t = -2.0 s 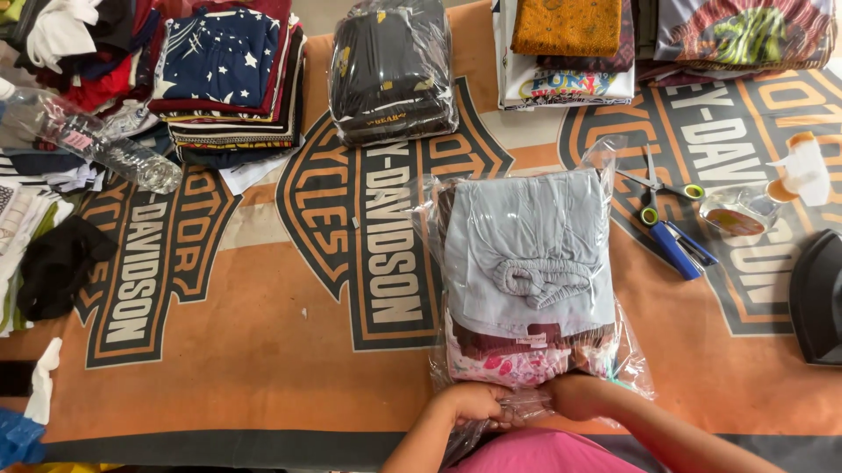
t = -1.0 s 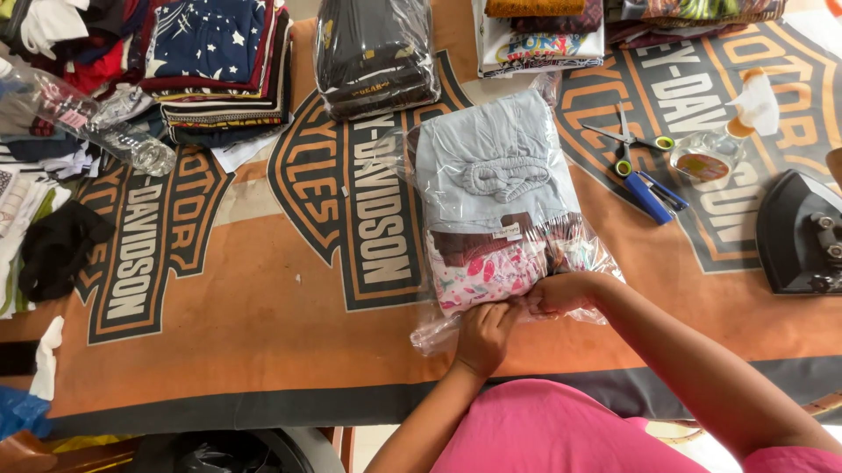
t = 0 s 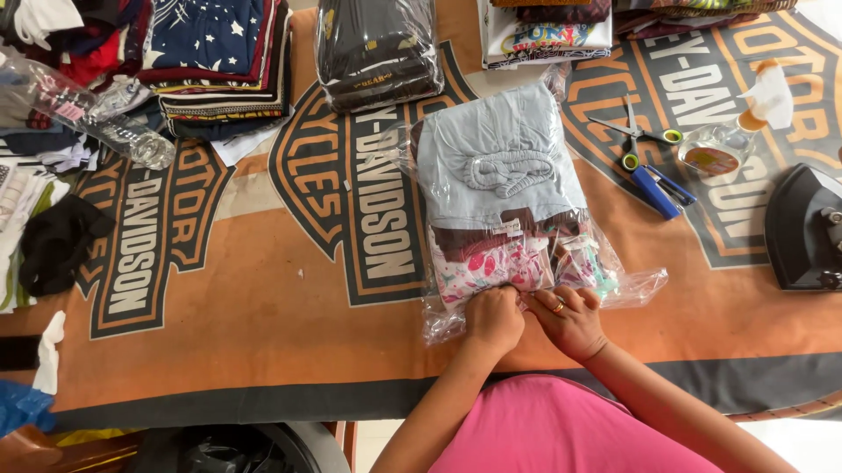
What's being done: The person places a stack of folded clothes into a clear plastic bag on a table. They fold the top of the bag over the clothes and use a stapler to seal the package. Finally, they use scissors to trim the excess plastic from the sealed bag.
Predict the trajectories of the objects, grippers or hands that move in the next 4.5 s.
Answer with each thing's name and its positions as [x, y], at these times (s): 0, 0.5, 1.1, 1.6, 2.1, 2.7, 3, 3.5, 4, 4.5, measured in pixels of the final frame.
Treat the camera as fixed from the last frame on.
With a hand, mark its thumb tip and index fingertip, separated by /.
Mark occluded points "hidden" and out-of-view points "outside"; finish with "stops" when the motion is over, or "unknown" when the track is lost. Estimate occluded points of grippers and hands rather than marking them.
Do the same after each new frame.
blue stapler: [658, 192] [658, 192] [658, 192] [658, 192] [658, 192] [658, 192] [658, 192] [658, 192] [666, 194] [573, 357]
left hand: [513, 303]/[511, 309] [483, 331]/[493, 322] [510, 311]/[516, 313] [514, 311]/[516, 318] [511, 313]/[516, 312] [507, 311]/[512, 321] [511, 307]/[515, 314] [520, 301]/[522, 311] stops
right hand: [533, 304]/[529, 305] [523, 310]/[531, 310] [520, 313]/[532, 315] [522, 309]/[530, 310] [527, 310]/[525, 307] [523, 310]/[531, 312] [575, 308]/[563, 308] [677, 241]/[677, 237] [656, 205]/[691, 189] [568, 326]/[555, 340]

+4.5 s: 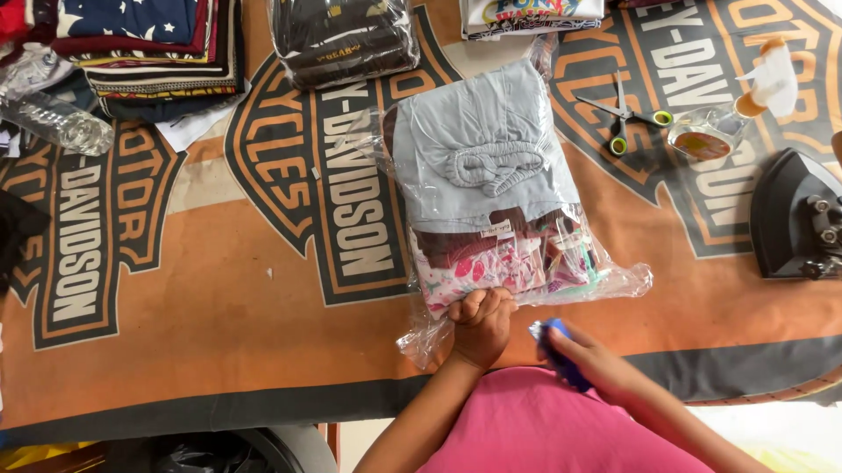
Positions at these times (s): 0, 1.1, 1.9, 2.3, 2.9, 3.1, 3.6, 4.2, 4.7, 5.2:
blue stapler: [562, 355] [545, 335] [649, 305] [683, 305] stops
left hand: [508, 305]/[512, 313] [506, 300]/[506, 311] [511, 305]/[509, 309] [516, 305]/[509, 312] [521, 305]/[511, 310] [520, 303]/[512, 309] [513, 300]/[510, 308] [580, 300]/[590, 296] [598, 290]/[594, 285] [592, 289]/[587, 298]
right hand: [558, 327]/[544, 340] [531, 298]/[526, 318] [617, 319]/[655, 277] [668, 250]/[665, 249] [592, 290]/[592, 289] [585, 282]/[591, 282] [577, 281]/[582, 288] [578, 288]/[577, 290] [579, 305]/[577, 298] [611, 303]/[616, 294]

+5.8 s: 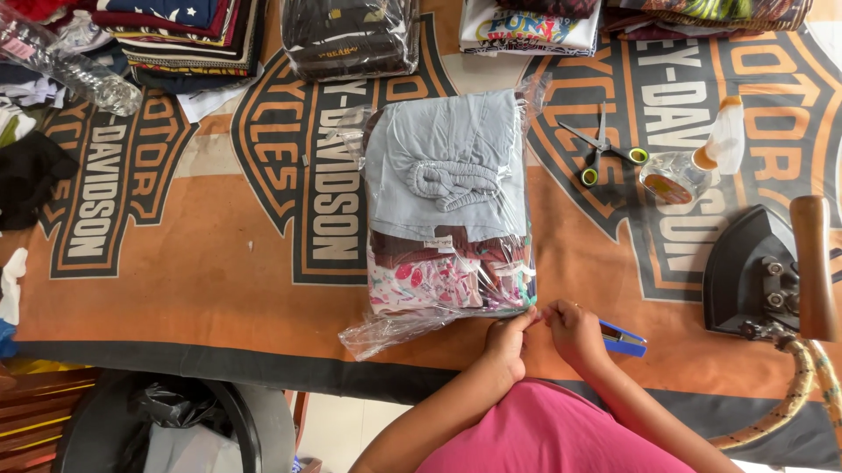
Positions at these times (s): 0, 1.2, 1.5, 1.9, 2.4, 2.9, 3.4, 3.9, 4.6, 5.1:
left hand: [540, 307]/[540, 314] [549, 324]/[548, 317] [551, 324]/[549, 325] [548, 317]/[542, 331] [552, 333]/[553, 332] [534, 333]/[533, 335] [496, 326]/[505, 322] [483, 316]/[486, 324] [491, 318]/[494, 322] [494, 318]/[494, 323]
right hand: [545, 309]/[548, 318] [553, 323]/[552, 337] [553, 325]/[551, 349] [560, 343]/[549, 329] [556, 337]/[559, 334] [560, 339]/[532, 329] [517, 324]/[514, 321] [514, 320]/[505, 319] stops

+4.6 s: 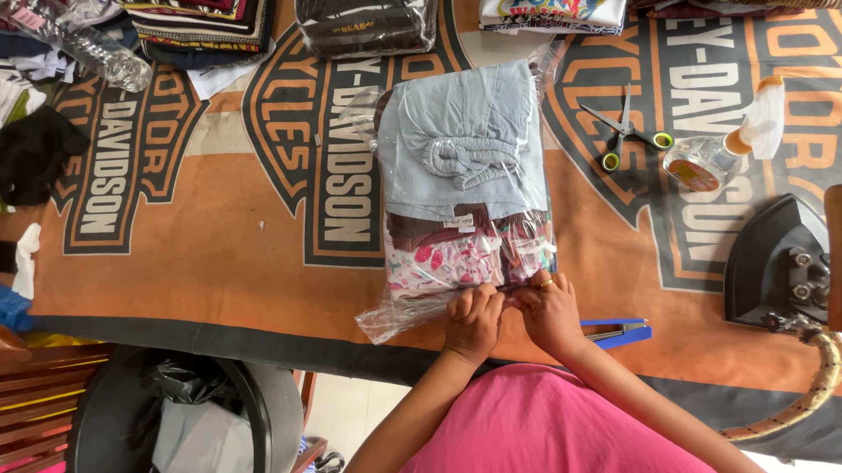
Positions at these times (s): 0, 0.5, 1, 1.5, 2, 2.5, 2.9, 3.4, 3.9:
blue stapler: [616, 332] [616, 332] [616, 332] [595, 339] [527, 334] [526, 327] [526, 329] [577, 310] [608, 323]
left hand: [497, 299]/[500, 304] [500, 300]/[500, 305] [495, 296]/[493, 303] [502, 296]/[497, 297] [502, 297]/[497, 297] [497, 293]/[493, 298] [495, 298]/[498, 295] [463, 305]/[460, 291] [422, 310]/[413, 315]
right hand: [512, 301]/[515, 299] [515, 299]/[513, 301] [512, 292]/[514, 297] [599, 358]/[588, 313] [521, 293]/[513, 316] [517, 289]/[516, 309] [516, 290]/[514, 308] [555, 314]/[583, 302] [543, 287]/[563, 283]

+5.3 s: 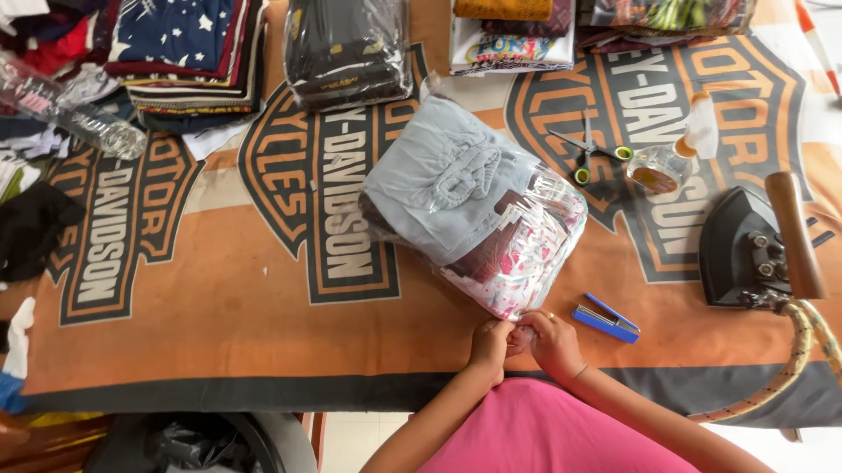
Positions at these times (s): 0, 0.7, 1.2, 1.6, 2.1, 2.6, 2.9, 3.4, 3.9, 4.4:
clear plastic bag of folded clothes: [474, 206] [473, 217] [476, 220] [475, 210] [463, 203] [466, 201] [469, 202] [457, 194] stops
left hand: [512, 328]/[505, 333] [538, 329]/[550, 314] [541, 330]/[549, 318] [527, 322]/[520, 319] [508, 321]/[501, 323] [504, 334]/[514, 331] [510, 319]/[509, 317] [470, 314]/[468, 319] [472, 319]/[468, 323] [472, 318]/[478, 310]
right hand: [530, 330]/[522, 323] [539, 313]/[538, 310] [538, 328]/[541, 321] [531, 327]/[545, 324] [506, 339]/[497, 319] [515, 318]/[514, 321] [516, 312]/[523, 318] [491, 305]/[495, 300] [484, 306]/[483, 305] [488, 306]/[487, 311]

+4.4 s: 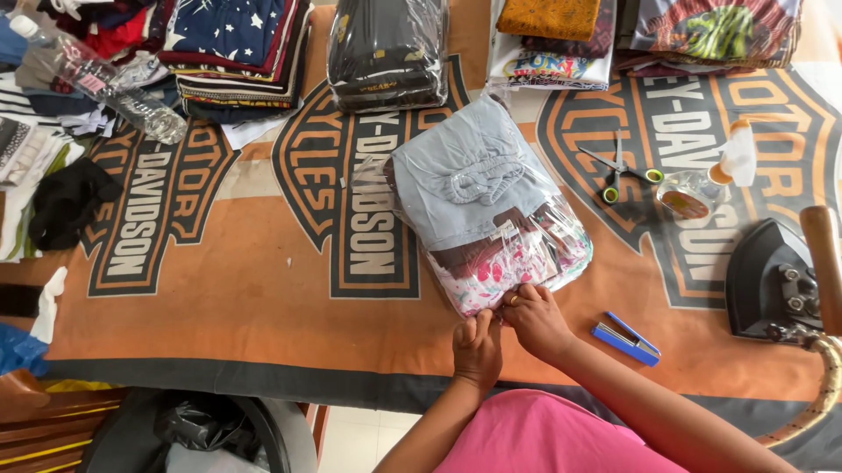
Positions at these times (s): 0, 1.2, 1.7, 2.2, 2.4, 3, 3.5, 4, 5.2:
clear plastic bag of folded clothes: [489, 205] [488, 203] [488, 205] [485, 203] [487, 205] [484, 202] [484, 202] [483, 203] [455, 207]
blue stapler: [626, 340] [626, 340] [626, 340] [567, 342] [528, 345] [521, 336] [532, 331] [533, 334] [626, 329]
left hand: [493, 327]/[498, 319] [509, 324]/[497, 322] [496, 316]/[493, 326] [496, 315]/[492, 323] [497, 316]/[493, 323] [494, 317]/[493, 321] [490, 317]/[490, 323] [489, 317]/[488, 323] [430, 285]/[395, 248]
right hand: [508, 316]/[506, 322] [500, 316]/[509, 315] [567, 315]/[575, 298] [557, 340]/[562, 326] [520, 321]/[518, 336] [500, 312]/[509, 329] [515, 304]/[519, 322] [513, 311]/[520, 324] [588, 259]/[582, 259]

